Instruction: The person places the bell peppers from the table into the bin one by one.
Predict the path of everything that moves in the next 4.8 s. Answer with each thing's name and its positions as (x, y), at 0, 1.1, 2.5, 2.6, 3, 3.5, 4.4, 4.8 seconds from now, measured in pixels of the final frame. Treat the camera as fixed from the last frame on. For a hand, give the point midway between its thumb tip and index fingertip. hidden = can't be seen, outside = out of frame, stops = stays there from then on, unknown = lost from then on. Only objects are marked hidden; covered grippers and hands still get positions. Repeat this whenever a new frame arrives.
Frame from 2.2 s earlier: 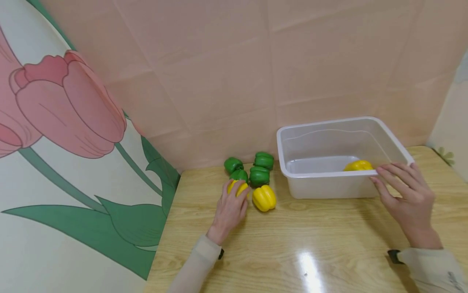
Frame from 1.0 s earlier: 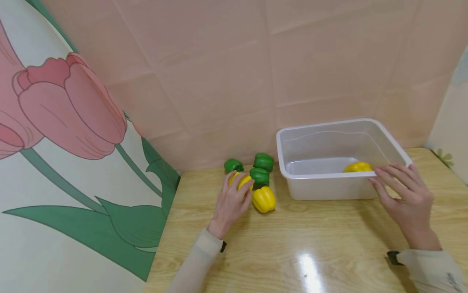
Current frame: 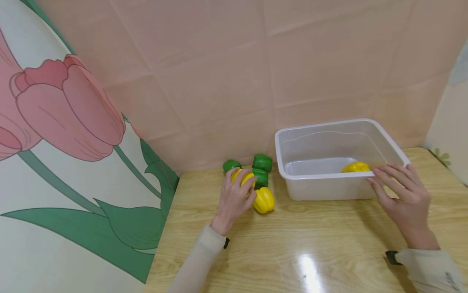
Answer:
yellow bell pepper: (244, 179) (249, 169) (257, 158) (258, 157) (265, 153) (270, 149) (280, 145) (285, 142)
left hand: (262, 183) (269, 171) (279, 159) (281, 158) (287, 154) (291, 151) (302, 146) (308, 143)

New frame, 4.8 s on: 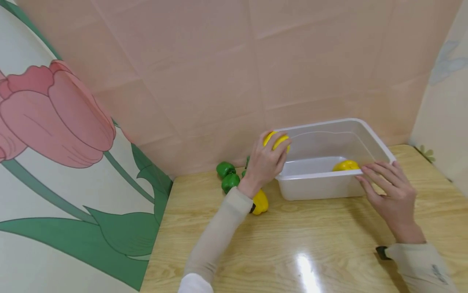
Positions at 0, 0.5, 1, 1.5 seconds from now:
yellow bell pepper: (276, 143) (280, 138) (282, 133) (289, 130)
left hand: (298, 144) (303, 140) (304, 136) (312, 132)

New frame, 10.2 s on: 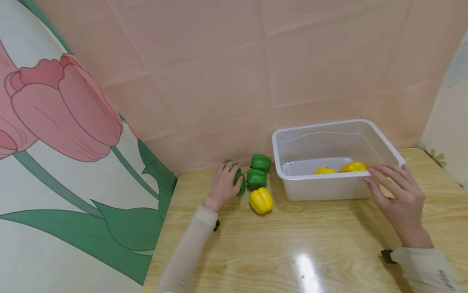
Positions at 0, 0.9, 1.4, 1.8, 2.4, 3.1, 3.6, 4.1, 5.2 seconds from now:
left hand: (250, 171) (252, 175) (253, 179) (254, 181) (255, 184) (253, 186) (252, 186) (250, 184) (251, 179)

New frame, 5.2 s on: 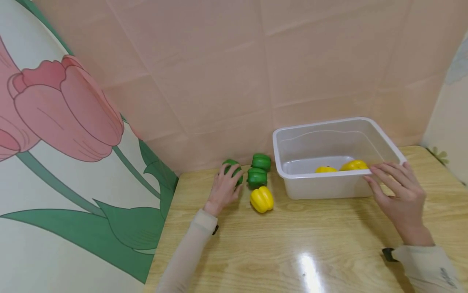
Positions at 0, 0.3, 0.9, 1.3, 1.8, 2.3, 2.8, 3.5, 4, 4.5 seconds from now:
green bell pepper: (233, 175) (233, 174) (235, 171) (235, 168) (235, 166) (236, 164) (235, 162) (234, 159) (235, 158) (235, 155)
left hand: (251, 178) (251, 177) (253, 175) (253, 173) (255, 170) (255, 168) (254, 166) (254, 163) (256, 161) (257, 158)

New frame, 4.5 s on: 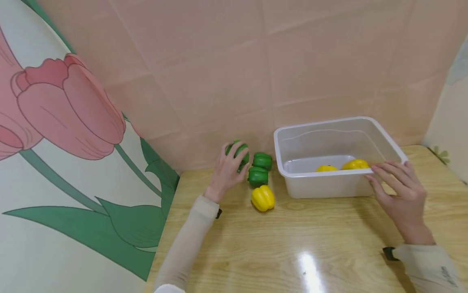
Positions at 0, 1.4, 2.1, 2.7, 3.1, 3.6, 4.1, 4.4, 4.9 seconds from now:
green bell pepper: (237, 154) (242, 144) (248, 137) (254, 132) (260, 131) (263, 130) (269, 129) (271, 128) (276, 128)
left hand: (258, 157) (263, 147) (269, 140) (275, 136) (282, 134) (285, 134) (290, 133) (293, 132) (298, 132)

